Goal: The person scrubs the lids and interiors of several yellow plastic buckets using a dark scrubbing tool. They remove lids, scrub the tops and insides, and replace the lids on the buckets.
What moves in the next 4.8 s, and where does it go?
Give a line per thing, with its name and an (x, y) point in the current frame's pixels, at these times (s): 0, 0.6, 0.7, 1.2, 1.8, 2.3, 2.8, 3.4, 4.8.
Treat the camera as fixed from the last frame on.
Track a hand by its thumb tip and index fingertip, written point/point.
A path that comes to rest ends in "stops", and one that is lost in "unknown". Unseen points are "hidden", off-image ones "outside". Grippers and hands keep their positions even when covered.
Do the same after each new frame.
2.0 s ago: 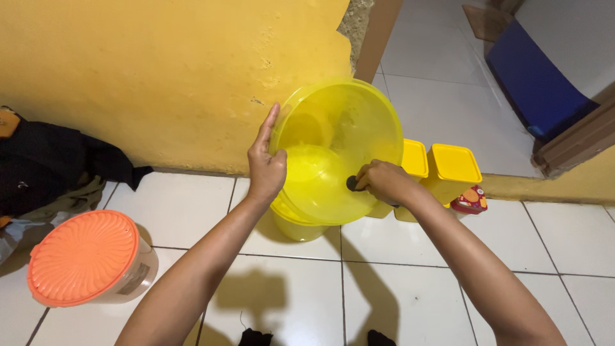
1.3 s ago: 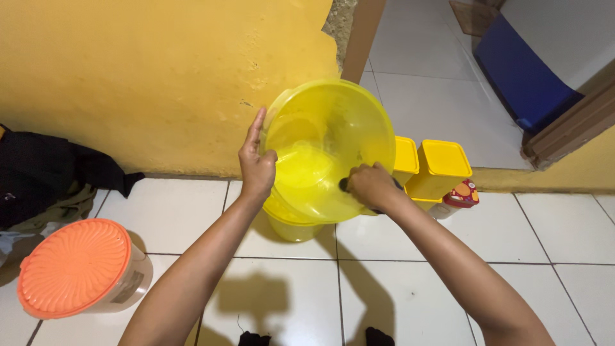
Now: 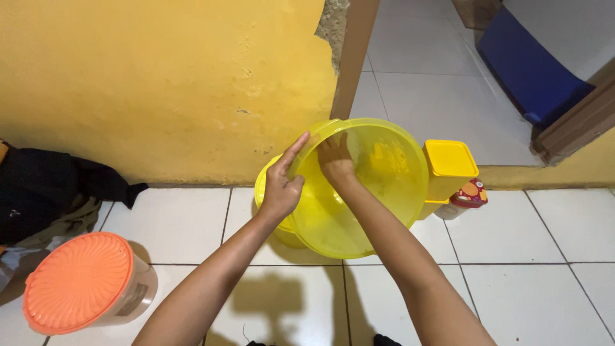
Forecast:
translucent yellow bucket: (356, 188) (357, 192) (357, 192) (355, 191) (353, 189) (345, 180) (323, 158) (310, 146) (315, 166)
dark dotted scrubbing cloth: (332, 142) (341, 168) (342, 168) (345, 155) (343, 165) (344, 164) (337, 202) (326, 210) (338, 174)
left hand: (297, 180)/(307, 132) (296, 180)/(310, 134) (298, 181)/(312, 135) (296, 180)/(308, 133) (295, 178)/(306, 133) (288, 174)/(294, 128) (268, 163)/(253, 119) (258, 152)/(233, 118) (306, 175)/(285, 169)
right hand: (322, 156)/(318, 137) (337, 150)/(332, 135) (340, 148)/(336, 135) (351, 150)/(354, 135) (345, 171)/(362, 140) (353, 162)/(350, 149) (346, 197)/(330, 192) (335, 204)/(323, 191) (337, 172)/(336, 166)

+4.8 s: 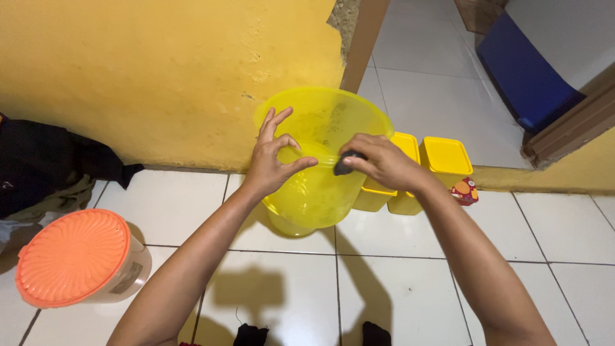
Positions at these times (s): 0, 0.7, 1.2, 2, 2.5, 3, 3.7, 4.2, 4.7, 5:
translucent yellow bucket: (323, 154) (311, 155) (218, 150) (141, 199) (169, 220) (171, 224) (172, 223) (179, 256) stops
round yellow ribbed lid: (286, 191) (286, 191) (286, 191) (286, 191) (286, 191) (286, 191) (286, 191) (286, 191) (298, 182) (299, 181)
dark dotted scrubbing cloth: (346, 163) (363, 139) (303, 132) (231, 172) (234, 202) (231, 206) (225, 204) (309, 175) (332, 175) (331, 174)
left hand: (313, 162)/(293, 155) (300, 185)/(282, 166) (225, 195)/(201, 177) (136, 217)/(123, 189) (152, 241)/(154, 216) (152, 245)/(156, 223) (175, 230)/(165, 213) (264, 192)/(261, 178) (264, 189)/(261, 170) (263, 189)/(262, 170)
right hand: (346, 161)/(344, 155) (392, 113)/(380, 117) (306, 128)/(313, 113) (235, 167)/(241, 160) (237, 196)/(241, 191) (237, 201)/(232, 188) (231, 202)/(228, 188) (306, 164)/(307, 153) (332, 171)/(333, 159) (330, 172)/(331, 163)

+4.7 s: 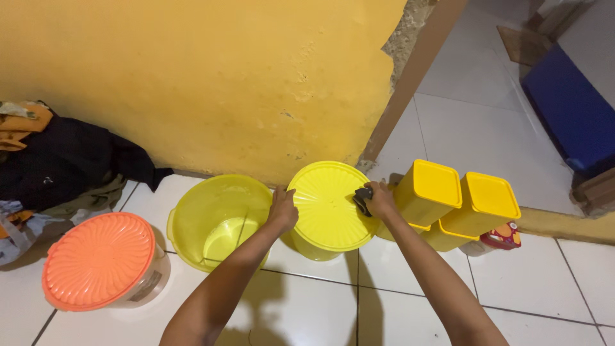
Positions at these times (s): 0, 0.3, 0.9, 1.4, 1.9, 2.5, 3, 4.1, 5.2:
round yellow ribbed lid: (332, 206) (333, 205) (300, 195) (218, 221) (216, 222) (214, 222) (215, 224) (215, 223) (215, 215)
dark dotted scrubbing cloth: (363, 199) (363, 198) (334, 188) (250, 207) (245, 212) (236, 220) (233, 226) (232, 224) (228, 204)
left hand: (293, 208)/(292, 188) (292, 207)/(293, 188) (265, 201)/(253, 176) (191, 226)/(166, 211) (194, 230)/(167, 216) (198, 231)/(168, 215) (207, 229)/(178, 212) (211, 229)/(180, 212) (212, 214)/(189, 196)
right hand: (364, 196)/(366, 183) (362, 196)/(364, 186) (335, 187)/(332, 175) (252, 210)/(247, 196) (251, 218)/(243, 202) (226, 229)/(238, 203) (224, 230)/(232, 201) (223, 230)/(233, 201) (221, 207)/(232, 188)

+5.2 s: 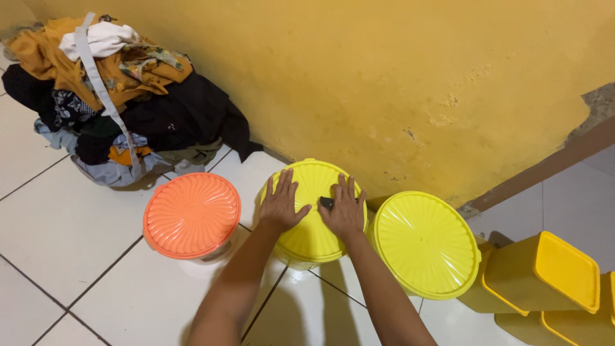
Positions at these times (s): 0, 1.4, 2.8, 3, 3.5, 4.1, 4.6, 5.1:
round yellow ribbed lid: (313, 210) (315, 209) (311, 216) stops
dark dotted scrubbing cloth: (327, 203) (331, 200) (359, 214) (359, 219) (357, 215) (355, 215) (353, 214) (341, 226)
left hand: (309, 207)/(294, 181) (316, 195)/(299, 168) (342, 212)/(332, 180) (341, 215)/(334, 181) (332, 169)/(319, 168) (336, 176)/(318, 172) (320, 198)/(307, 168) (311, 199)/(297, 170)
right hand: (320, 204)/(335, 189) (324, 203)/(339, 186) (365, 189)/(365, 180) (355, 183)/(361, 189) (348, 181)/(359, 197) (348, 184)/(355, 200) (348, 182)/(360, 188) (338, 193)/(338, 178)

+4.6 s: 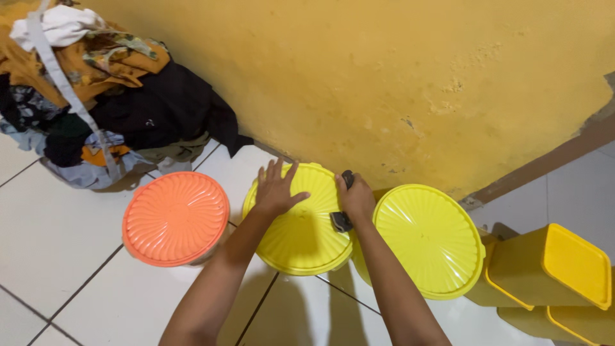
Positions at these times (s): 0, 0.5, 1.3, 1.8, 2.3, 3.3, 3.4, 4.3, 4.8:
dark dotted scrubbing cloth: (342, 213) (324, 231) (307, 238) (303, 241) (302, 236) (322, 243) stops
left hand: (308, 194)/(294, 163) (299, 195)/(283, 165) (296, 193)/(281, 167) (297, 219)/(274, 192) (297, 222)/(275, 190) (302, 229)/(279, 190) (303, 230)/(280, 191) (282, 210)/(267, 187) (307, 232)/(293, 197)
right hand: (337, 176)/(350, 181) (328, 188)/(326, 172) (299, 233)/(311, 212) (298, 231)/(311, 211) (300, 231)/(314, 208) (312, 159)/(319, 165) (312, 168)/(309, 164) (330, 215)/(342, 192) (336, 167)/(345, 176)

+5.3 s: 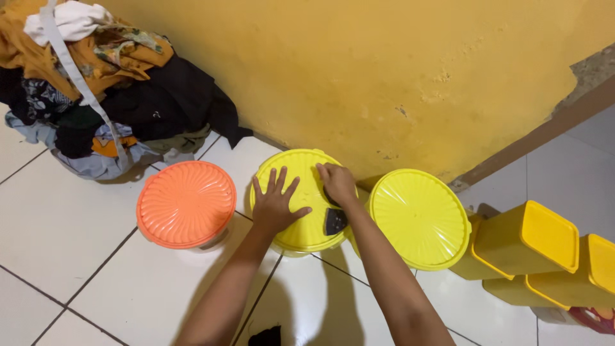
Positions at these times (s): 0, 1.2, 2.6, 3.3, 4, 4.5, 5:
translucent yellow bucket: (298, 251) (356, 222) (466, 250) (448, 220) stops
round yellow ribbed lid: (302, 200) (371, 161) (498, 191) (491, 181) stops
dark dotted scrubbing cloth: (334, 215) (469, 200) outside outside (291, 217) (151, 227) (166, 231)
left hand: (311, 210)/(296, 177) (366, 149)/(348, 120) (496, 191)/(485, 159) (500, 199)/(488, 152) (308, 212)/(284, 162) (210, 238)/(178, 207) (186, 233)/(151, 211)
right hand: (320, 168)/(326, 175) (427, 175)/(434, 156) (558, 211)/(576, 198) (559, 190)/(564, 173) (308, 185)/(297, 161) (206, 222)/(179, 202) (201, 231)/(190, 212)

